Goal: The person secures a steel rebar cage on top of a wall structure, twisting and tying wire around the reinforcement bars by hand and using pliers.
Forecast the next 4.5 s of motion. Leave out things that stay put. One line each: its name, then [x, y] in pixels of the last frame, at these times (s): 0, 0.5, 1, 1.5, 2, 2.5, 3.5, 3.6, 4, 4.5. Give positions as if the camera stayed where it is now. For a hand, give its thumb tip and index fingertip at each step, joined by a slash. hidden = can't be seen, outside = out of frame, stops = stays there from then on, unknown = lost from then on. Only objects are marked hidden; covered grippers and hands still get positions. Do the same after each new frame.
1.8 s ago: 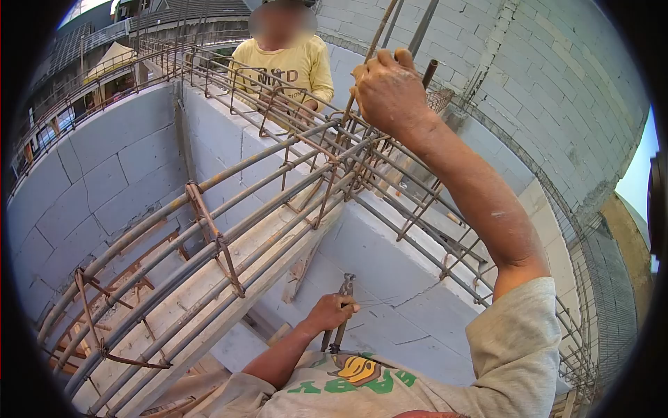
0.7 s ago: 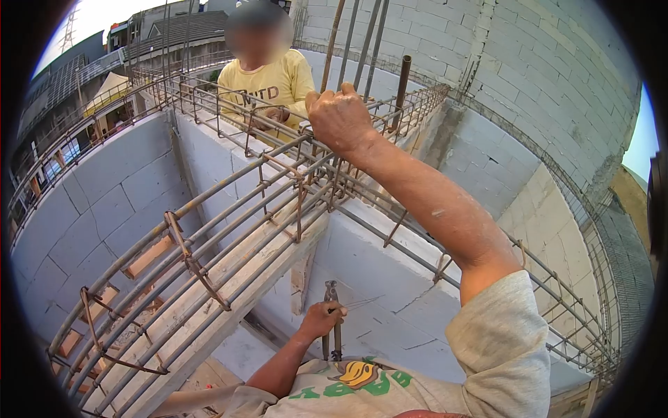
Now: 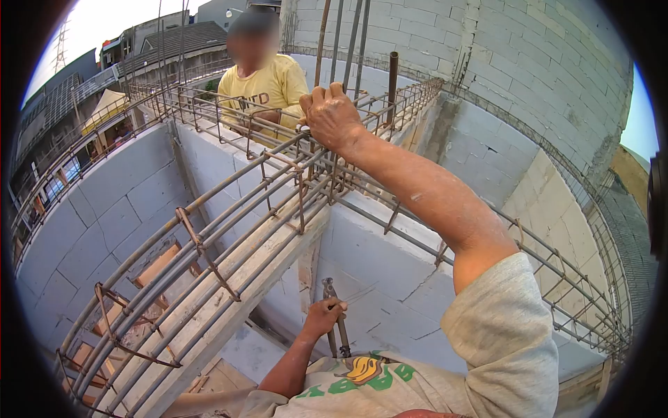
steel tying pliers: [334, 315] [324, 322] [328, 320] [338, 320] [340, 315] [322, 323] [306, 331] [306, 332] [303, 336] [298, 342]
thin tie wire: [357, 296] [346, 301] [350, 299] [360, 304] [356, 288] [327, 299] [328, 332] stops
left hand: [344, 306]/[343, 310] [332, 310]/[332, 314] [337, 309]/[337, 314] [349, 313]/[348, 316] [347, 296]/[349, 305] [325, 303]/[331, 309] [325, 323]/[320, 325] [324, 326]/[320, 326] [323, 332]/[317, 332] [320, 335]/[314, 337]
right hand: [305, 119]/[316, 104] [378, 102]/[356, 90] [386, 104]/[370, 95] [393, 103]/[383, 97] [377, 255]/[366, 247] [344, 297]/[341, 292] [332, 339]/[339, 342] [334, 344]/[340, 348] [336, 341]/[340, 343] [336, 326]/[341, 330]

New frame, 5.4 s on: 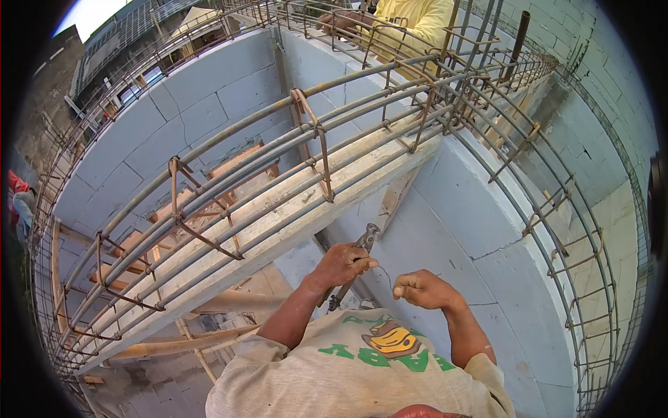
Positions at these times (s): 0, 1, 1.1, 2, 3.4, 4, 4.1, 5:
steel tying pliers: [352, 263] [344, 280] [346, 275] [402, 271] [435, 311] [454, 334] [456, 337] [442, 332]
thin tie wire: [386, 274] [375, 264] [377, 265] [418, 278] hidden hidden hidden hidden
left hand: [376, 265]/[363, 267] [365, 278]/[363, 280] [369, 276]/[367, 272] [423, 267]/[416, 267] [485, 232]/[467, 204] [505, 86]/[473, 48] [466, 16]/outside [435, 17]/[408, 11]
right hand: [396, 291]/[401, 296] [387, 272]/[386, 268] [381, 278]/[384, 277] [419, 289]/[424, 286] [444, 304]/[425, 303] [452, 338]/[443, 332] [454, 339]/[445, 334] [440, 333]/[433, 331]

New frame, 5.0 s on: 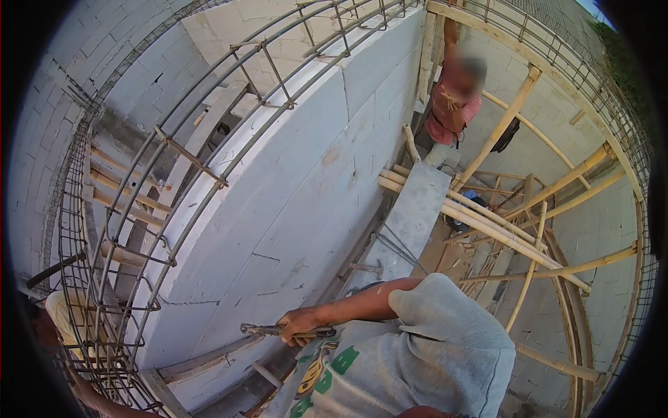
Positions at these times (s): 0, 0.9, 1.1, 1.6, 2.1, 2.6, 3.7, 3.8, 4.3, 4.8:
steel tying pliers: [287, 331] [302, 320] [308, 315] [311, 310] [309, 313] [310, 314] [313, 308] stops
left hand: [70, 363]/[78, 378] [80, 353]/[84, 363] [82, 353]/[85, 362] [83, 350]/[86, 361] [81, 351]/[84, 362] [79, 348]/[82, 360] [78, 351]/[81, 365] stops
right hand: [285, 340]/[288, 341] [300, 330]/[302, 331] [305, 325]/[307, 325] [309, 320]/[312, 321] [306, 323]/[308, 323] [307, 322]/[309, 322] [308, 316]/[312, 318] stops

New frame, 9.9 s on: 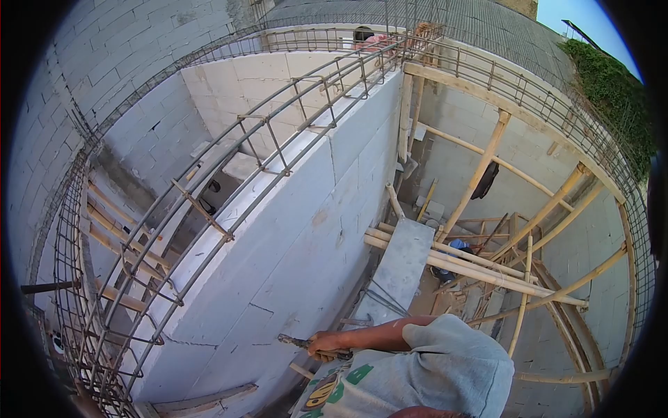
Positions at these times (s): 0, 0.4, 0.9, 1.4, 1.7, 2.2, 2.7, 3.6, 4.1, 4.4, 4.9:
steel tying pliers: [313, 346] [313, 346] [312, 345] [312, 345] [313, 344] [313, 344] [312, 344] [312, 343] [311, 340] [304, 322] [310, 332]
right hand: [307, 352]/[313, 355] [308, 355]/[311, 354] [308, 354]/[312, 354] [308, 353]/[310, 353] [309, 353]/[312, 354] [308, 352]/[313, 354] [308, 352]/[312, 353] [307, 351]/[312, 352] [306, 347]/[310, 350] [297, 326]/[299, 329] [304, 336]/[307, 339]

